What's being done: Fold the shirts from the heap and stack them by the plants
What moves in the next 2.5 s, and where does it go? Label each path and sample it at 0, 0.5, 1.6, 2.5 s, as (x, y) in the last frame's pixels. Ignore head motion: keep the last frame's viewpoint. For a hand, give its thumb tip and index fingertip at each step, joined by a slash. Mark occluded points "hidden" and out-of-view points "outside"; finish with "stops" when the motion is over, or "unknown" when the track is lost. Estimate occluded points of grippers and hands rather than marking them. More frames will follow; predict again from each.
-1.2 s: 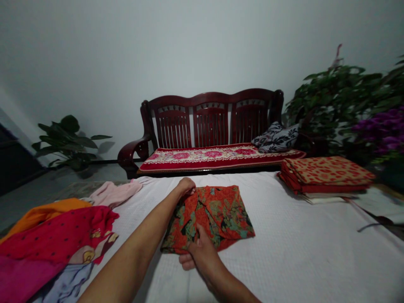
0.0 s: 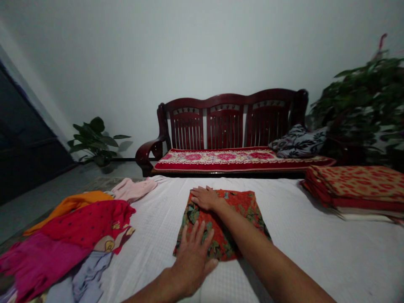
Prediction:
orange-red floral shirt: (221, 226) (218, 226) (239, 215) (247, 221)
left hand: (218, 260)/(215, 231) (177, 241)/(175, 237) (266, 249)/(270, 247) (280, 272)/(269, 233)
right hand: (193, 196)/(192, 192) (192, 195)/(187, 195) (245, 184)/(239, 186) (236, 200)/(233, 190)

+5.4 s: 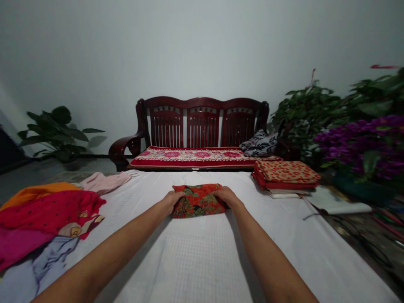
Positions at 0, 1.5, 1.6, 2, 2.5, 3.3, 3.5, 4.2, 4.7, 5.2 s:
orange-red floral shirt: (199, 200) (289, 170) (291, 169) (284, 170) (292, 167) (278, 173) stops
red dotted cartoon T-shirt: (57, 211) (57, 211) (57, 211) (57, 211) (57, 211) (57, 211) (57, 211) (79, 206) (164, 208) (171, 208)
left hand: (189, 191)/(189, 190) (269, 168)/(260, 160) (266, 165)/(259, 156) (275, 174)/(272, 167) (208, 203)/(209, 193) (120, 215)/(128, 204) (103, 208)/(108, 195) (70, 193)/(67, 191) (147, 205)/(154, 206) (154, 210)/(157, 206)
right hand: (212, 193)/(212, 193) (309, 168)/(311, 163) (311, 163)/(313, 158) (285, 166)/(286, 163) (272, 162)/(272, 155) (201, 205)/(201, 198) (201, 204)/(201, 198) (202, 205)/(201, 198) (204, 206)/(202, 200) (190, 207)/(189, 197)

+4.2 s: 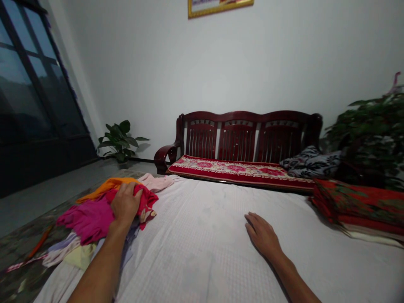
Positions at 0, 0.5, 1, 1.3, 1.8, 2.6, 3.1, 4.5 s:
red dotted cartoon T-shirt: (140, 200) (209, 219) (211, 220) (215, 224) (255, 250) (251, 252) (224, 224) (232, 236)
left hand: (140, 188)/(137, 186) (199, 211)/(204, 214) (199, 218)/(201, 215) (204, 222)/(209, 225) (201, 218)/(205, 218) (202, 215)/(201, 217) (189, 206)/(187, 206) (195, 213)/(196, 208)
right hand: (249, 224)/(245, 216) (251, 226)/(246, 218) (239, 224)/(236, 212) (225, 230)/(223, 216) (260, 217)/(261, 213) (280, 241)/(274, 238) (258, 219)/(257, 215) (290, 217)/(292, 218)

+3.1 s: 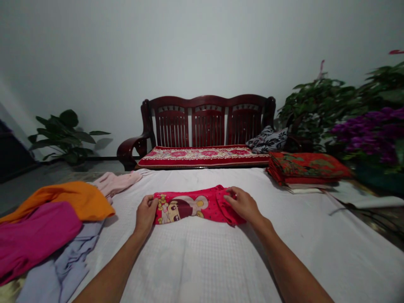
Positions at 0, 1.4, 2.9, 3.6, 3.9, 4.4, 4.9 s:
red dotted cartoon T-shirt: (199, 207) (206, 216) (206, 203) (218, 237) (216, 236) (220, 237) (210, 225)
left hand: (158, 198)/(157, 199) (164, 204)/(166, 199) (140, 189)/(139, 191) (204, 207)/(203, 201) (189, 186)/(188, 188) (207, 202)/(207, 201) (178, 176)/(177, 172)
right hand: (226, 196)/(226, 192) (251, 188)/(253, 188) (256, 176)/(254, 179) (242, 187)/(236, 172) (262, 187)/(249, 177) (248, 189)/(241, 185) (275, 206)/(264, 201)

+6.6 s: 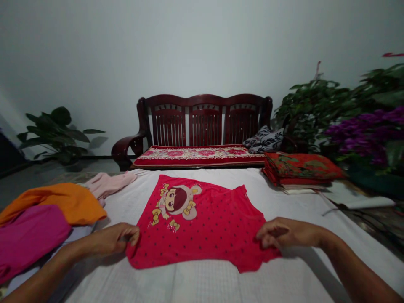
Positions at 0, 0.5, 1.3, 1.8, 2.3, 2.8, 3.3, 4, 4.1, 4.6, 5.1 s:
red dotted cartoon T-shirt: (202, 224) (204, 226) (201, 228) (203, 227) (206, 221) (203, 221) (202, 219) (200, 215) (201, 216) (206, 215) (207, 215)
right hand: (273, 242)/(259, 240) (241, 188)/(242, 184) (229, 201)/(233, 205) (235, 192)/(236, 193) (238, 163)/(236, 163) (226, 187)/(227, 178) (228, 198)/(232, 189) (226, 215)/(225, 201) (229, 216)/(227, 202) (247, 249)/(245, 250) (245, 253)/(244, 258)

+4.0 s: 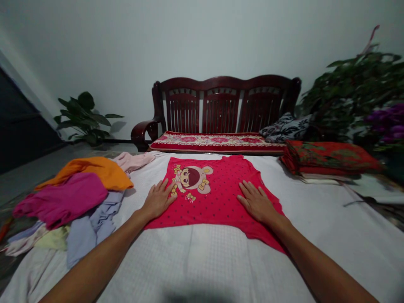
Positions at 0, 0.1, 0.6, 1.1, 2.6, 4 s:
red dotted cartoon T-shirt: (213, 194) (214, 195) (220, 193) (221, 193) (220, 194) (219, 198)
left hand: (175, 195)/(175, 183) (173, 195)/(173, 183) (184, 194)/(186, 196) (204, 214)/(204, 218) (163, 223)/(156, 226) (189, 187)/(189, 182)
right hand: (239, 197)/(238, 185) (242, 197)/(240, 186) (259, 226)/(256, 226) (257, 228)/(255, 232) (281, 208)/(286, 213) (268, 196)/(266, 188)

